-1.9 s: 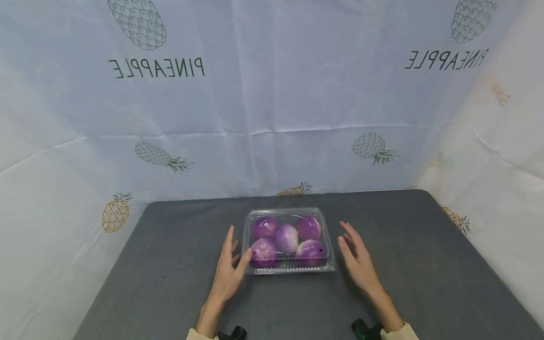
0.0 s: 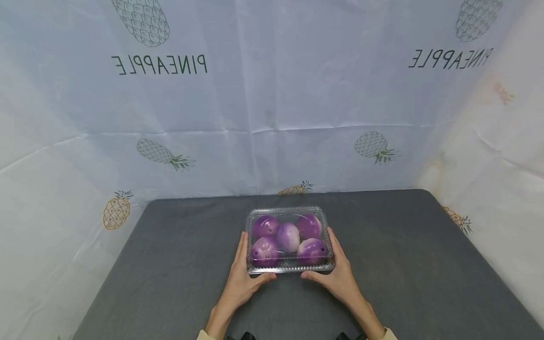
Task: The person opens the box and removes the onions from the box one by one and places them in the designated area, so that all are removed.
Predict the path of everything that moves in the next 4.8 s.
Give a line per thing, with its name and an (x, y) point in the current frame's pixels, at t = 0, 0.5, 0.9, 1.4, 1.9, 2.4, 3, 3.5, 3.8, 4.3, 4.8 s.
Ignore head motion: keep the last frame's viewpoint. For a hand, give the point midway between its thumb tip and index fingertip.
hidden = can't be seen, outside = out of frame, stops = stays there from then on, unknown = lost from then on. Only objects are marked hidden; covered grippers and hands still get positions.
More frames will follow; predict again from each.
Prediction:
left hand: (259, 257) (260, 255) (260, 253) (257, 251) (255, 251) (253, 251) (252, 250) (250, 251) (248, 249) (254, 251) (254, 253)
right hand: (317, 253) (316, 251) (317, 250) (319, 249) (320, 247) (319, 248) (321, 247) (321, 248) (320, 248) (324, 249) (327, 250)

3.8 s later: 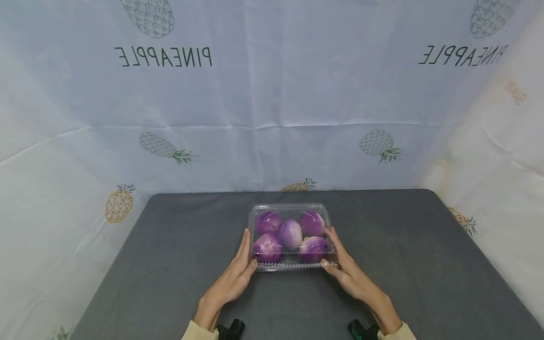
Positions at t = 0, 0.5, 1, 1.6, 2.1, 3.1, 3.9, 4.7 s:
clear plastic clamshell box: (291, 237) (291, 237) (291, 237) (292, 238) (292, 242) (292, 259) stops
purple onion: (312, 225) (312, 225) (312, 225) (312, 225) (314, 229) (316, 245) (319, 250) (319, 250)
purple onion with a white patch: (314, 249) (314, 249) (314, 249) (314, 249) (315, 255) (318, 273) (323, 281) (323, 281)
left hand: (251, 246) (257, 249) (257, 250) (256, 249) (256, 252) (254, 274) stops
right hand: (324, 246) (328, 247) (331, 249) (339, 252) (331, 259) (330, 284) (336, 271) (339, 218)

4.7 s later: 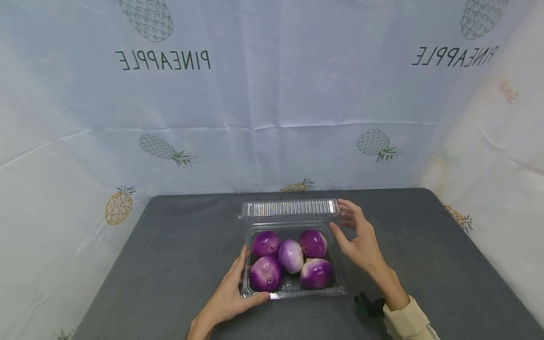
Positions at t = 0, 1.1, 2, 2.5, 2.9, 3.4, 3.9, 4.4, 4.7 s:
right hand: (336, 216) (329, 204) (321, 213) (326, 216) (332, 224) (329, 242) (320, 248) stops

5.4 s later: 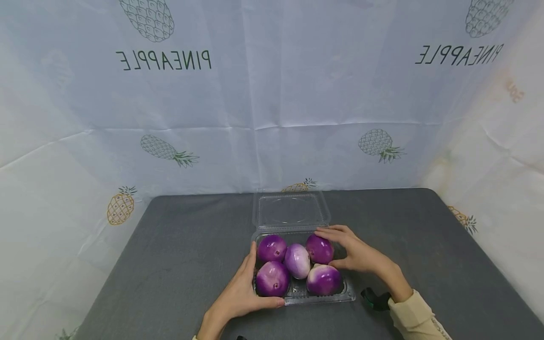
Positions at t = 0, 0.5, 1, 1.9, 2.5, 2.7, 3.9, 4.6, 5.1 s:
purple onion: (320, 249) (320, 249) (322, 243) (328, 239) (333, 234) (335, 234) (360, 229) (363, 236) (363, 238)
right hand: (323, 252) (323, 252) (324, 245) (327, 242) (332, 238) (332, 238) (359, 232) (363, 238) (361, 239)

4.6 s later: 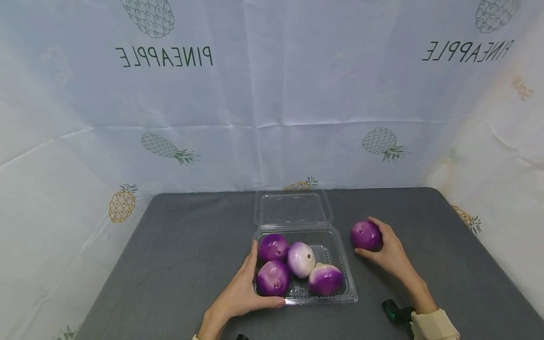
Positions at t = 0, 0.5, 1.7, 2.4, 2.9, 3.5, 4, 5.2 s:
purple onion with a white patch: (326, 280) (326, 280) (326, 280) (326, 280) (326, 280) (325, 280) (324, 280) (319, 257)
right hand: (366, 238) (364, 240) (358, 237) (330, 267) (325, 286) (327, 288) (325, 288) (315, 260)

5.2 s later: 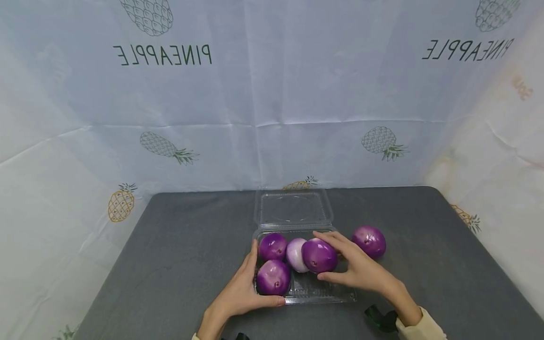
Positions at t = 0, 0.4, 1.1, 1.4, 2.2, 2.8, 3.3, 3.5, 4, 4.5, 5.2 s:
purple onion with a white patch: (319, 256) (319, 255) (322, 250) (322, 248) (329, 243) (344, 240) (363, 237) (373, 236) (398, 232) (405, 234) (402, 238)
right hand: (315, 259) (314, 260) (317, 254) (318, 252) (326, 247) (342, 243) (362, 240) (372, 237) (399, 232) (406, 235) (403, 241)

